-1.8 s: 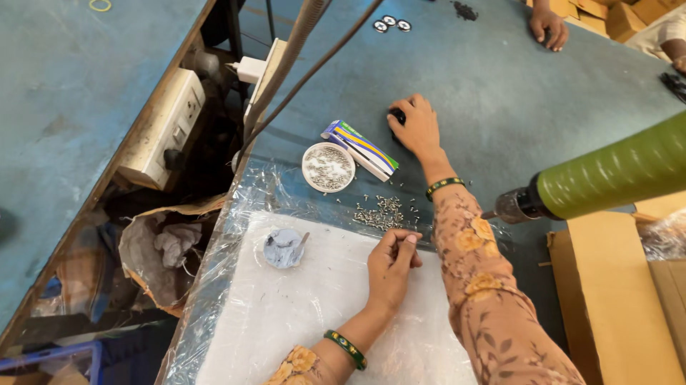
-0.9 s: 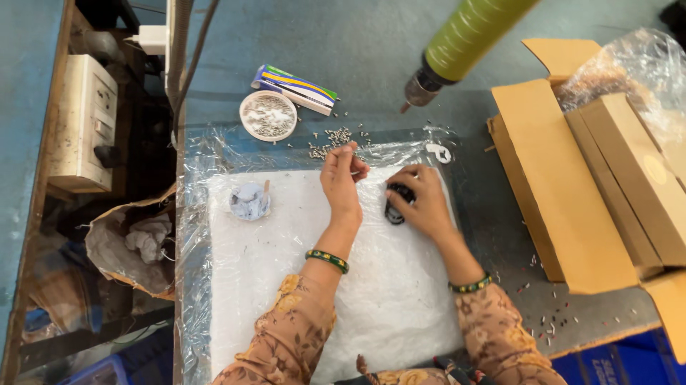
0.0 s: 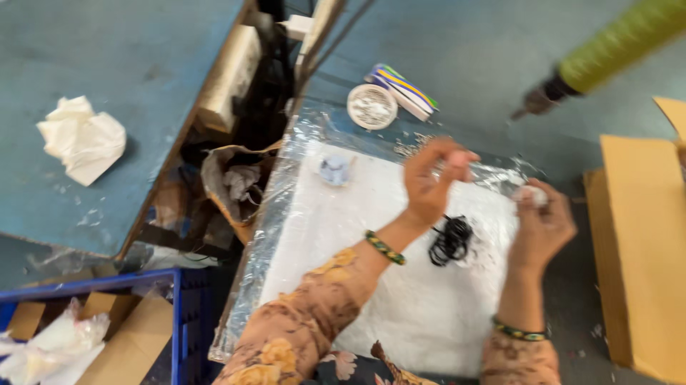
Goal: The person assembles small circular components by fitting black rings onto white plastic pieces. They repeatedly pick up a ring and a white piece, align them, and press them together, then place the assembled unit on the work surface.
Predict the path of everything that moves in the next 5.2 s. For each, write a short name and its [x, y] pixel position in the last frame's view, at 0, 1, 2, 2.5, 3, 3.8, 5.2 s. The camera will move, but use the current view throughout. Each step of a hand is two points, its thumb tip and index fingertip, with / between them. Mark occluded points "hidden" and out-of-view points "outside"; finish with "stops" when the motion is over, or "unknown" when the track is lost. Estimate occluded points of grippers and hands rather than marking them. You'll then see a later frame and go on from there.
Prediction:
white slotted plastic disc: [530, 196] [458, 364] [543, 256] [514, 218] [528, 210] [492, 205] [492, 207]
black plastic ring: hidden hidden [469, 228] [486, 202] [492, 202] [496, 205] [469, 212]
left hand: [461, 158]/[466, 161] [423, 370]/[420, 338] [468, 248]/[474, 219] [485, 207]/[487, 192] [488, 202]/[495, 189] [474, 189]/[497, 190] [447, 171]/[503, 179]
right hand: [523, 193]/[530, 186] [439, 343]/[439, 334] [544, 260]/[535, 245] [518, 221]/[509, 209] [523, 221]/[530, 205] [485, 221]/[491, 215] [482, 223]/[493, 221]

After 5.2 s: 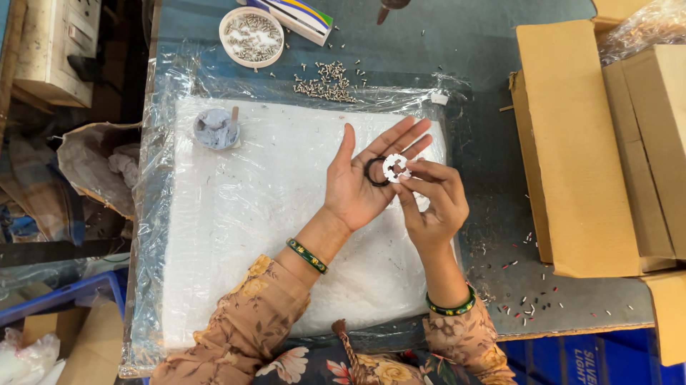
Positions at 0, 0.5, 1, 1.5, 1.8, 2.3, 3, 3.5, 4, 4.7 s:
white slotted plastic disc: [396, 168] [388, 168] [391, 167] [395, 164] [401, 166] [404, 168] [417, 165] stops
left hand: [343, 124]/[412, 121] [344, 126]/[413, 124] [347, 127]/[410, 122] [350, 130]/[409, 124] [350, 134]/[402, 130] [368, 140]/[391, 144] [385, 147]/[396, 155] [386, 146]/[396, 153] [397, 154]/[401, 159] [399, 154]/[403, 161]
right hand: [395, 182]/[404, 179] [383, 182]/[391, 177] [388, 177]/[399, 168] [389, 179]/[402, 162] [400, 174]/[427, 166] [409, 170]/[423, 162] [420, 165]/[430, 158] [418, 167]/[428, 159] [422, 169]/[432, 157] [435, 167]/[431, 161]

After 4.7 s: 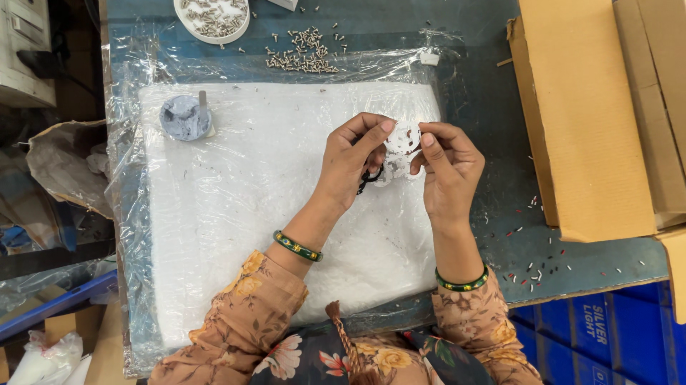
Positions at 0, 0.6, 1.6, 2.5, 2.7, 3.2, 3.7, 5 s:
white slotted plastic disc: [403, 137] [381, 145] [388, 157] [424, 135] [419, 128] [416, 134] [421, 136] [435, 154]
black plastic ring: hidden hidden [364, 147] [407, 139] [415, 137] [392, 145] [388, 135] [406, 140]
left hand: [387, 125]/[392, 132] [373, 111]/[386, 117] [314, 102]/[384, 86] [406, 159]/[405, 123] [417, 161]/[418, 128] [401, 147]/[401, 128] [387, 119]/[384, 117] [385, 154]/[405, 115]
right hand: [428, 136]/[423, 129] [379, 160]/[386, 123] [368, 171]/[405, 144] [418, 149]/[436, 127] [422, 138]/[427, 122] [409, 147]/[425, 127] [433, 148]/[423, 128] [422, 171]/[449, 138]

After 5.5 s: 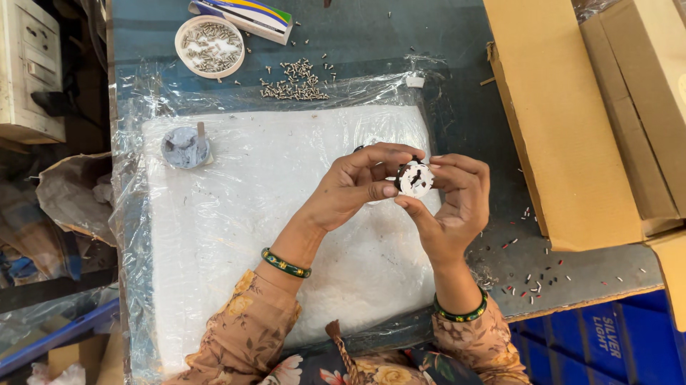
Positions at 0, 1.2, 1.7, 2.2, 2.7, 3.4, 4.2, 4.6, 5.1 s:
white slotted plastic disc: [415, 180] [414, 179] [404, 168] [401, 164] [407, 151] [408, 158] [411, 157] [408, 158] [419, 160]
black plastic ring: [408, 174] [411, 178] [404, 167] [401, 162] [407, 150] [408, 156] [410, 156] [408, 157] [419, 160]
left hand: [393, 191]/[407, 159] [393, 188]/[408, 166] [397, 168]/[394, 145] [393, 164]/[394, 154] [399, 167]/[392, 148] [395, 164]/[398, 150] [406, 174]/[400, 155] [400, 167]/[396, 157] [375, 187]/[373, 158]
right hand: [396, 197]/[432, 167] [392, 195]/[428, 168] [389, 175]/[423, 156] [409, 166]/[417, 160] [423, 151]/[419, 154] [412, 160]/[414, 154] [420, 157]/[417, 150] [414, 160]/[415, 156] [426, 154]/[442, 142]

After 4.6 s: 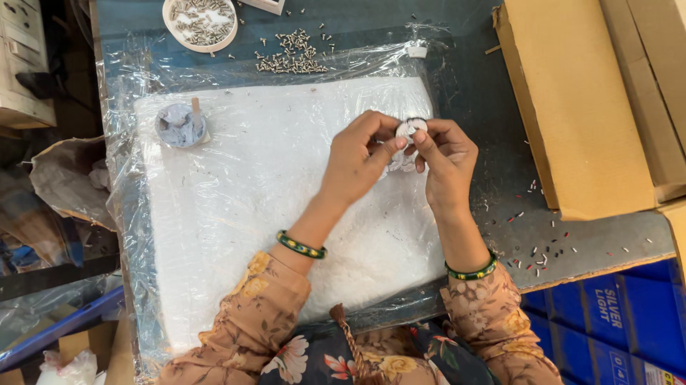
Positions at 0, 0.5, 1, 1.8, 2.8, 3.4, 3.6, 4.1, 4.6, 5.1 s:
white slotted plastic disc: hidden hidden [400, 144] [422, 133] [423, 123] [423, 124] [419, 126] [423, 119] [412, 132] [392, 150]
black plastic ring: hidden [368, 145] [377, 137] [385, 129] [378, 129] [380, 128] [380, 130] [384, 128] [378, 130] [383, 146]
left hand: [404, 141]/[399, 131] [377, 163]/[375, 133] [383, 150]/[380, 123] [381, 130]/[393, 108] [354, 128]/[389, 101] [356, 129]/[388, 99] [357, 130]/[387, 100] [371, 155]/[395, 102] [352, 113]/[398, 112] [370, 131]/[399, 126]
right hand: [418, 133]/[419, 129] [429, 127]/[446, 114] [403, 153]/[403, 143] [425, 141]/[430, 121] [439, 124]/[439, 103] [423, 138]/[431, 104] [410, 148]/[425, 101] [420, 144]/[429, 99] [401, 152]/[426, 106] [373, 173]/[398, 129]

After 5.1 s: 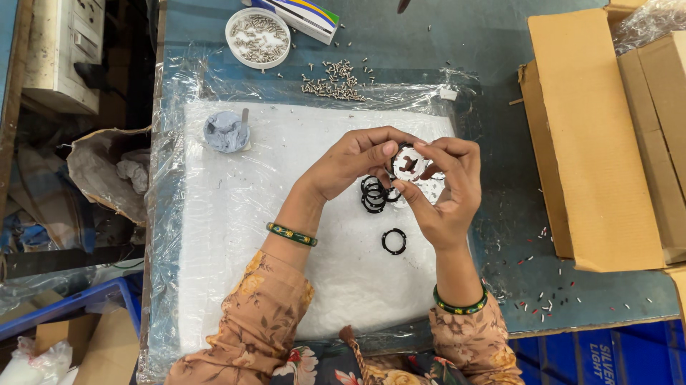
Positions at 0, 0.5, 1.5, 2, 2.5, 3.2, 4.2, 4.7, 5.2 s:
white slotted plastic disc: [411, 164] [433, 159] [418, 153] [415, 155] [416, 149] [413, 144] [422, 140] [417, 146] [415, 149]
black plastic ring: [403, 160] [401, 153] [403, 162] [404, 160] [411, 150] [413, 143] [422, 138] [417, 145] [415, 148]
left hand: [393, 144]/[419, 146] [388, 140]/[415, 142] [394, 145]/[416, 146] [395, 146]/[419, 142] [396, 141]/[417, 136] [408, 141]/[411, 133] [420, 152]/[412, 137] [415, 146]/[411, 135] [417, 167]/[415, 140]
right hand: [391, 182]/[419, 146] [423, 165]/[449, 153] [408, 170]/[417, 166] [403, 172]/[413, 169] [405, 164]/[411, 163] [417, 150]/[425, 136] [434, 142]/[430, 140] [424, 146]/[422, 146] [426, 145]/[423, 144]

